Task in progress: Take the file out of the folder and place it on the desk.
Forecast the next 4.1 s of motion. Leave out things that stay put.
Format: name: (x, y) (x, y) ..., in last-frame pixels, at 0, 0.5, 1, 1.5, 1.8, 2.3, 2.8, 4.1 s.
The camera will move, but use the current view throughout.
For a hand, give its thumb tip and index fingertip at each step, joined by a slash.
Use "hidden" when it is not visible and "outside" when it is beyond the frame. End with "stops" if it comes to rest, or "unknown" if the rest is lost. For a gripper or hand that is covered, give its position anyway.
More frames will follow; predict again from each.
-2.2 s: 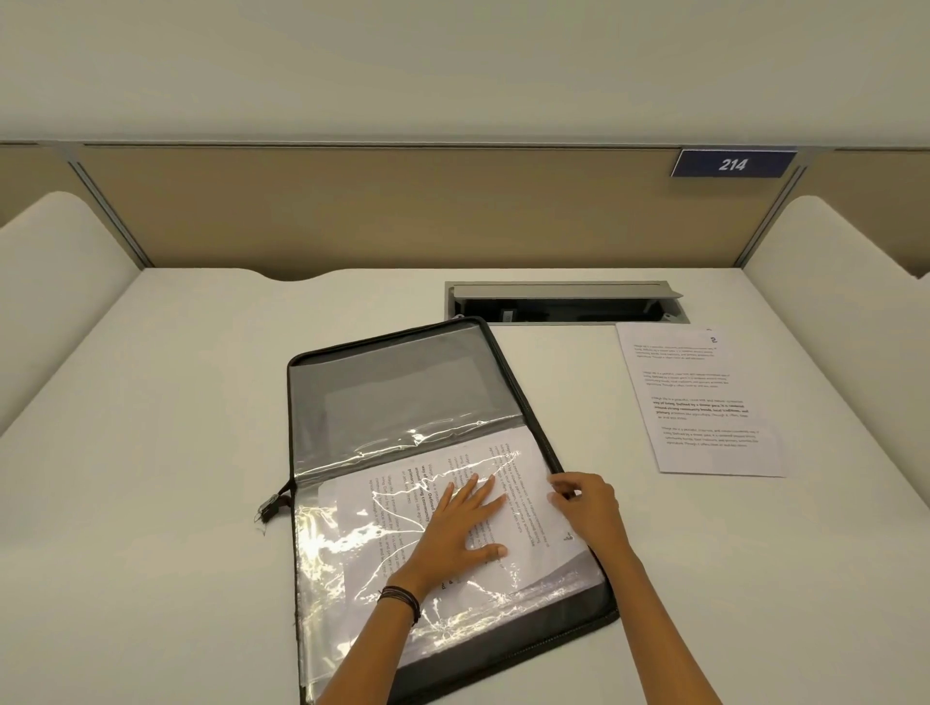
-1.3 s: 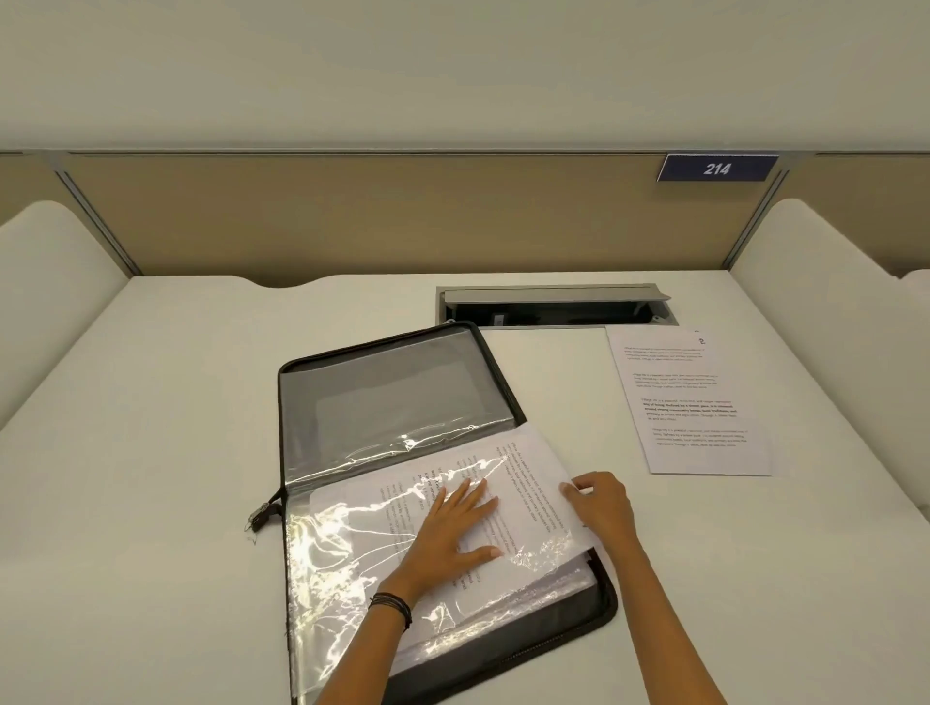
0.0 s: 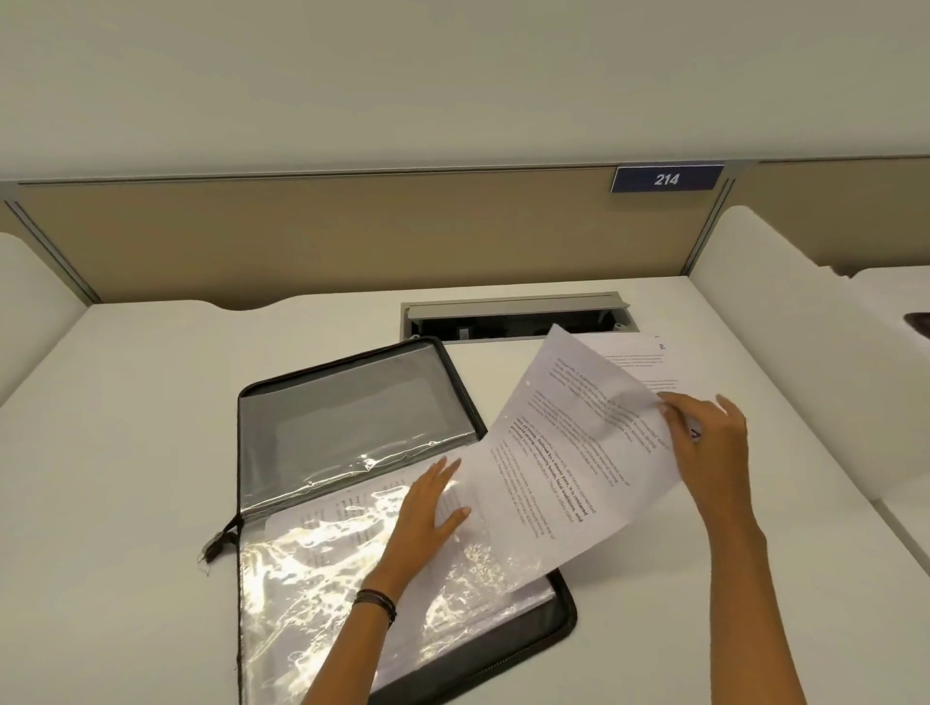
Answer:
printed sheet marked 7: (559, 462) (632, 422) (633, 444) (653, 426) (651, 435) (652, 428) stops
clear plastic sleeve: (389, 571) (389, 571) (389, 571) (389, 571) (389, 571) (389, 571) (389, 571) (374, 459)
left hand: (476, 504)/(458, 458) (533, 425)/(532, 401) (566, 435)/(575, 444) (603, 456)/(610, 465) (580, 459)/(581, 450) (488, 483)/(487, 458) (477, 588)/(472, 501) (380, 489)/(386, 444)
right hand: (662, 408)/(657, 397) (746, 375)/(727, 376) (747, 416)/(767, 379) (732, 492)/(730, 474) (744, 479)/(737, 463) (741, 467)/(738, 453) (599, 487)/(584, 482) (482, 390)/(450, 406)

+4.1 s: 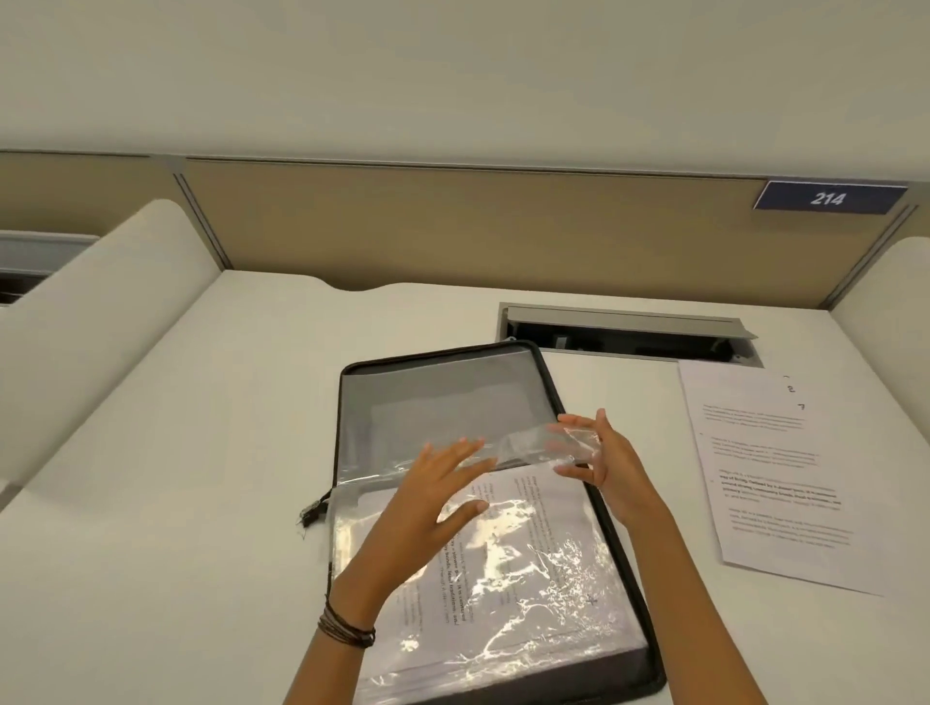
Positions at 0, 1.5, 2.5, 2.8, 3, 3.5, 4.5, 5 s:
printed sheet marked 4: (494, 574) (494, 574) (494, 574) (494, 574) (494, 574) (484, 575) (584, 550) (612, 552)
clear plastic sleeve: (472, 462) (451, 419) stops
left hand: (489, 500)/(497, 453) (550, 612)/(532, 537) (549, 605)/(544, 532) (544, 597)/(536, 528) (543, 593)/(536, 528) (540, 588)/(539, 530) (549, 572)/(544, 525) (591, 553)/(575, 505)
right hand: (596, 412)/(556, 422) (627, 503)/(614, 496) (629, 546)/(607, 538) (613, 574)/(603, 567) (612, 572)/(598, 574) (593, 559)/(604, 577) (715, 529)/(706, 534) (700, 583)/(702, 563)

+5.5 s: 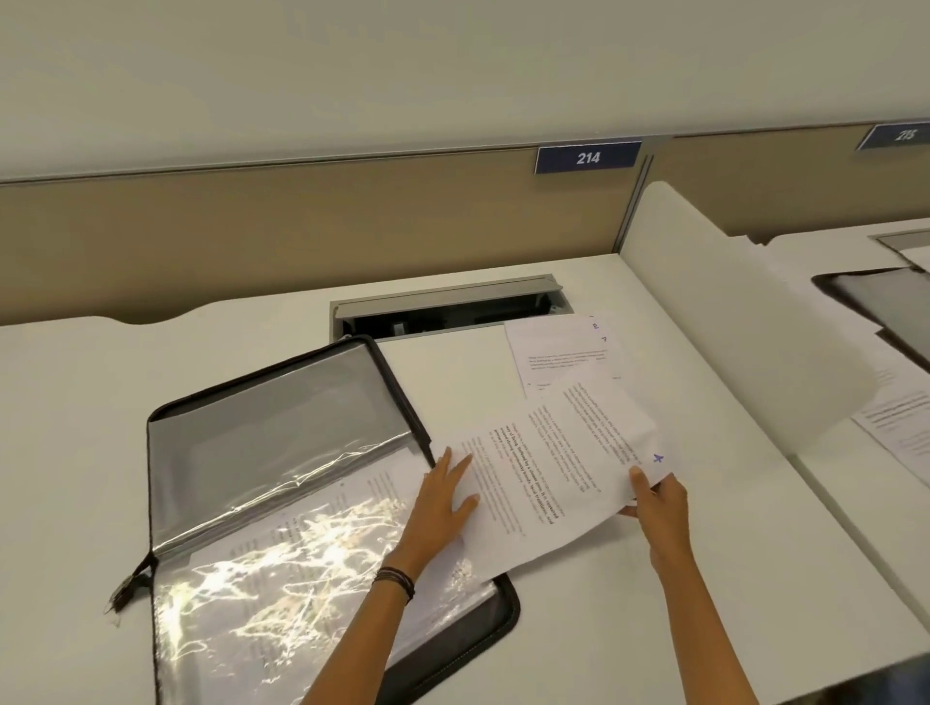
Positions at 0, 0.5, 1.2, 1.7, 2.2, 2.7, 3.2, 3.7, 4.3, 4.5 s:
printed sheet marked 4: (545, 472) (601, 478) (600, 471) (608, 440) (604, 435) stops
clear plastic sleeve: (320, 581) (320, 581) (320, 581) (320, 581) (320, 581) (320, 581) (320, 581) (320, 581) (316, 539) (291, 501)
left hand: (477, 491)/(465, 450) (524, 482)/(516, 446) (535, 482)/(522, 445) (578, 517)/(555, 460) (578, 513)/(552, 465) (528, 495)/(528, 457) (437, 560)/(414, 485) (419, 559)/(409, 499) (323, 516)/(322, 471) (298, 512)/(305, 458)
right hand: (634, 469)/(636, 452) (683, 456)/(690, 447) (646, 487)/(663, 466) (657, 438)/(669, 409) (619, 475)/(625, 444) (591, 474)/(580, 457) (491, 534)/(479, 521) (461, 548)/(452, 514) (430, 475)/(421, 467) (413, 445)/(416, 436)

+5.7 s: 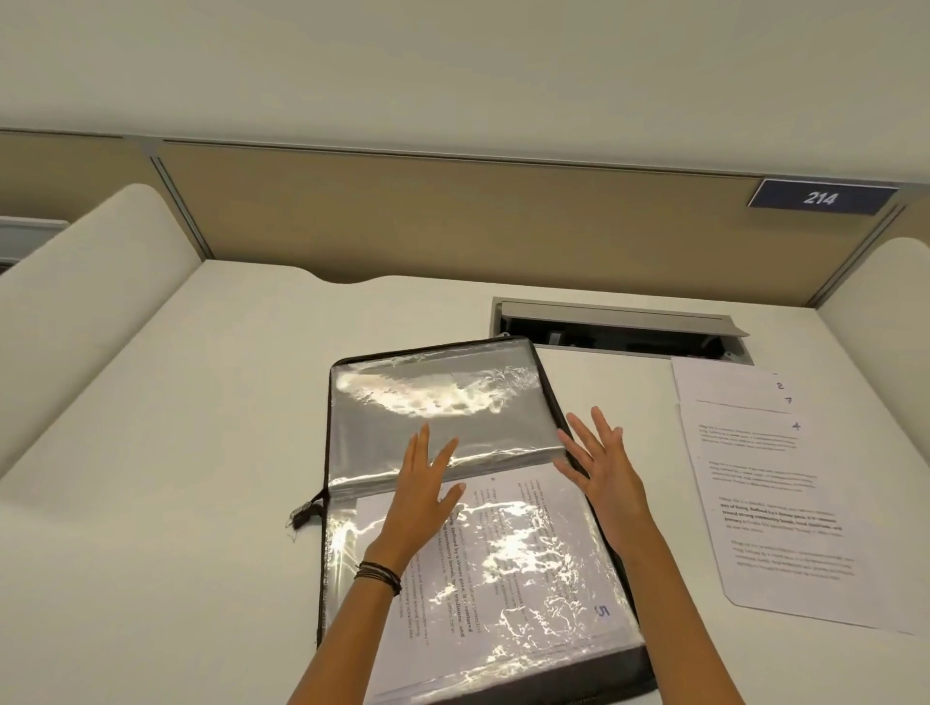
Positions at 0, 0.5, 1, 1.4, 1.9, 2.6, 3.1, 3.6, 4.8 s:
printed sheet marked 5: (487, 577) (487, 577) (487, 577) (487, 577) (487, 577) (480, 573) (495, 571) (525, 570) (583, 549)
left hand: (463, 480)/(456, 432) (532, 548)/(526, 497) (548, 561)/(536, 499) (539, 553)/(528, 498) (546, 563)/(537, 504) (544, 560)/(534, 502) stops
right hand: (611, 426)/(586, 405) (601, 498)/(588, 489) (606, 530)/(594, 519) (612, 544)/(603, 531) (600, 553)/(597, 551) (599, 544)/(595, 551) (625, 537)/(629, 550) (660, 529)/(657, 540) (671, 561)/(682, 544)

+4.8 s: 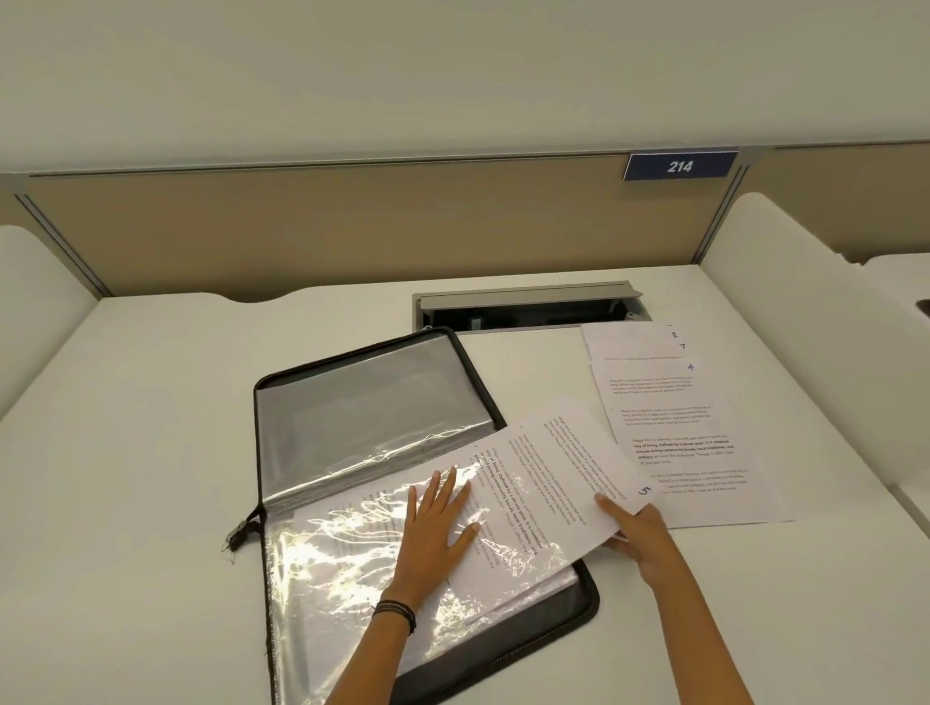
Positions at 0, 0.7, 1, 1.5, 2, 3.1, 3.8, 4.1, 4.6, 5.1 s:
printed sheet marked 5: (516, 509) (548, 489) (540, 496) (641, 437) (672, 495) (699, 461) stops
left hand: (478, 519)/(466, 475) (479, 516)/(467, 475) (478, 513)/(468, 475) (527, 483)/(509, 444) (596, 489)/(574, 459) (650, 475)/(637, 451) (504, 497)/(503, 469) (508, 583)/(485, 484) (499, 565)/(487, 493) (486, 548)/(485, 503)
right hand: (592, 501)/(601, 485) (617, 498)/(621, 485) (576, 523)/(581, 505) (674, 486)/(674, 475) (734, 494)/(726, 507) (699, 516)/(695, 491) (586, 525)/(574, 513) (558, 532)/(551, 521) (547, 528)/(544, 504) (513, 505)/(509, 494)

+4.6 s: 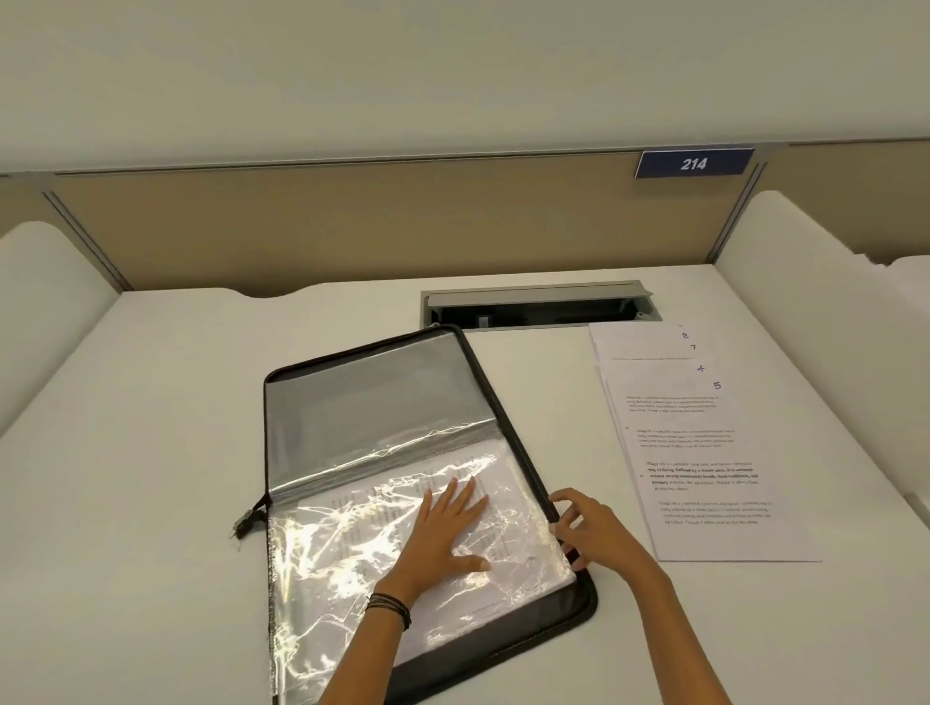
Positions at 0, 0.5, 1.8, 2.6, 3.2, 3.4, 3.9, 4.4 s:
clear plastic sleeve: (417, 557) (417, 557) (387, 444) (376, 407) stops
left hand: (497, 562)/(488, 490) (484, 544)/(485, 499) (422, 484)/(423, 446) (416, 473)/(413, 442) (420, 499)/(440, 455) (480, 495)/(476, 460) (494, 489)/(472, 460) (476, 481)/(468, 450)
right hand: (546, 526)/(544, 503) (513, 502)/(509, 491) (525, 397)/(482, 402) (531, 470)/(520, 466) (532, 517)/(524, 492) (525, 524)/(516, 494) (510, 540)/(499, 508) (539, 504)/(526, 487)

